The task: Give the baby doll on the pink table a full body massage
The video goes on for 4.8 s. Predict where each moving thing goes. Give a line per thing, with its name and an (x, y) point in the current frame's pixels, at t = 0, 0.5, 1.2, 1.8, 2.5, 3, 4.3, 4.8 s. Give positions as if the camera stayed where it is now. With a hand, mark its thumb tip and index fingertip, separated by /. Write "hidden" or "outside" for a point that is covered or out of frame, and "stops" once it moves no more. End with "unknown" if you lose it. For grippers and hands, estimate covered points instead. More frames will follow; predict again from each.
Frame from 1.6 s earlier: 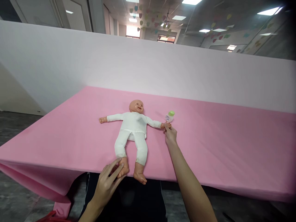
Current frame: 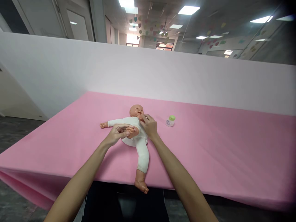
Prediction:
left hand: (131, 133)/(133, 128) (128, 134)/(131, 131) (98, 164)/(102, 157) (125, 131)/(129, 128) (99, 145)/(104, 143) (97, 153)/(101, 148) (94, 152)/(99, 147) (114, 135)/(119, 132)
right hand: (141, 119)/(140, 118) (141, 121)/(139, 120) (167, 122)/(168, 124) (138, 122)/(136, 121) (165, 117)/(165, 120) (167, 119)/(167, 122) (168, 121)/(170, 125) (146, 111)/(145, 111)

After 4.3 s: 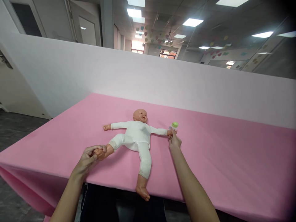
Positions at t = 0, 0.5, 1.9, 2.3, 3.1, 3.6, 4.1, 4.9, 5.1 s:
left hand: (97, 155)/(102, 149) (119, 139)/(123, 136) (101, 148)/(105, 145) (123, 137)/(127, 135) (109, 154)/(112, 149) (104, 176)/(109, 171) (113, 168)/(118, 162) (151, 160)/(149, 143) (154, 157)/(153, 144)
right hand: (171, 127)/(172, 132) (150, 116)/(149, 116) (168, 122)/(168, 126) (141, 118)/(140, 119) (160, 116)/(161, 119) (166, 129)/(168, 131) (167, 135)/(170, 141) (151, 192)/(148, 192) (160, 179)/(158, 179)

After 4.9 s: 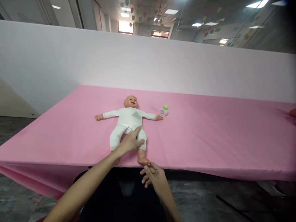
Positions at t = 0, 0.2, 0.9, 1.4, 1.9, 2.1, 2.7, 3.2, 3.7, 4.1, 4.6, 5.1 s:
left hand: (144, 140)/(142, 126) (146, 137)/(145, 126) (102, 115)/(99, 117) (103, 111)/(101, 112) (123, 106)/(121, 103) (134, 110)/(133, 109) (121, 106)/(119, 105) (101, 110)/(100, 112) (138, 108)/(137, 108) (138, 111)/(137, 112) (109, 106)/(107, 107) (101, 108)/(101, 111)
right hand: (144, 164)/(142, 166) (151, 153)/(151, 154) (158, 149)/(159, 146) (161, 150)/(160, 145) (159, 136)/(158, 131) (144, 130)/(144, 125) (156, 136)/(157, 131) (160, 154)/(160, 149) (146, 133)/(145, 126) (141, 130)/(141, 124) (162, 153)/(162, 147) (161, 154)/(161, 148)

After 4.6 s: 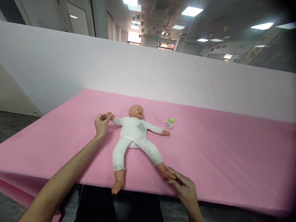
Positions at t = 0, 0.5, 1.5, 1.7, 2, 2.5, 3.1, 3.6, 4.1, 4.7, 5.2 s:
left hand: (111, 115)/(109, 115) (103, 116)/(102, 119) (134, 120)/(134, 120) (116, 111)/(115, 111) (103, 116)/(104, 120) (123, 112)/(121, 112) (139, 123)/(138, 124) (105, 114)/(105, 116) (115, 112)/(114, 113) (135, 126)/(136, 125) (105, 113)/(105, 116)
right hand: (167, 176)/(166, 168) (165, 177)/(165, 169) (148, 149)/(148, 141) (160, 162)/(160, 154) (162, 179)/(161, 171) (158, 162)/(157, 154) (143, 149)/(142, 141) (162, 177)/(161, 168) (160, 169)/(159, 160) (143, 148)/(141, 141) (161, 176)/(159, 167)

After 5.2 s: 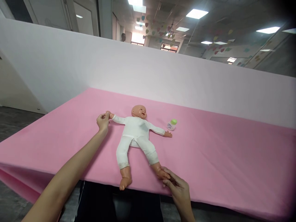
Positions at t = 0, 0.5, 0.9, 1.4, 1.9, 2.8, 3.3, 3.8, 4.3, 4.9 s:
left hand: (109, 112)/(109, 115) (116, 110)/(116, 112) (139, 125)/(139, 125) (117, 111)/(117, 112) (106, 114)/(107, 116) (132, 119)/(131, 119) (107, 113)/(107, 116) (106, 116)/(105, 118) (106, 117)/(104, 118) (126, 122)/(123, 120)
right hand: (163, 177)/(162, 168) (162, 169)/(160, 160) (146, 148)/(144, 141) (161, 170)/(159, 161) (163, 178)/(162, 168) (150, 152)/(149, 144) (160, 179)/(159, 170) (154, 184)/(154, 176) (155, 188)/(154, 179) (160, 142)/(157, 144)

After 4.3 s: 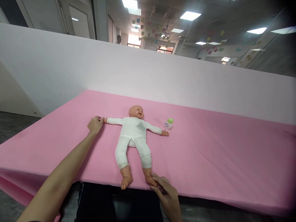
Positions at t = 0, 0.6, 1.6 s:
left hand: (103, 118)/(102, 119) (123, 122)/(120, 121) (132, 120)/(125, 118)
right hand: (152, 185)/(151, 177) (157, 140)/(154, 143) (140, 118)/(137, 121)

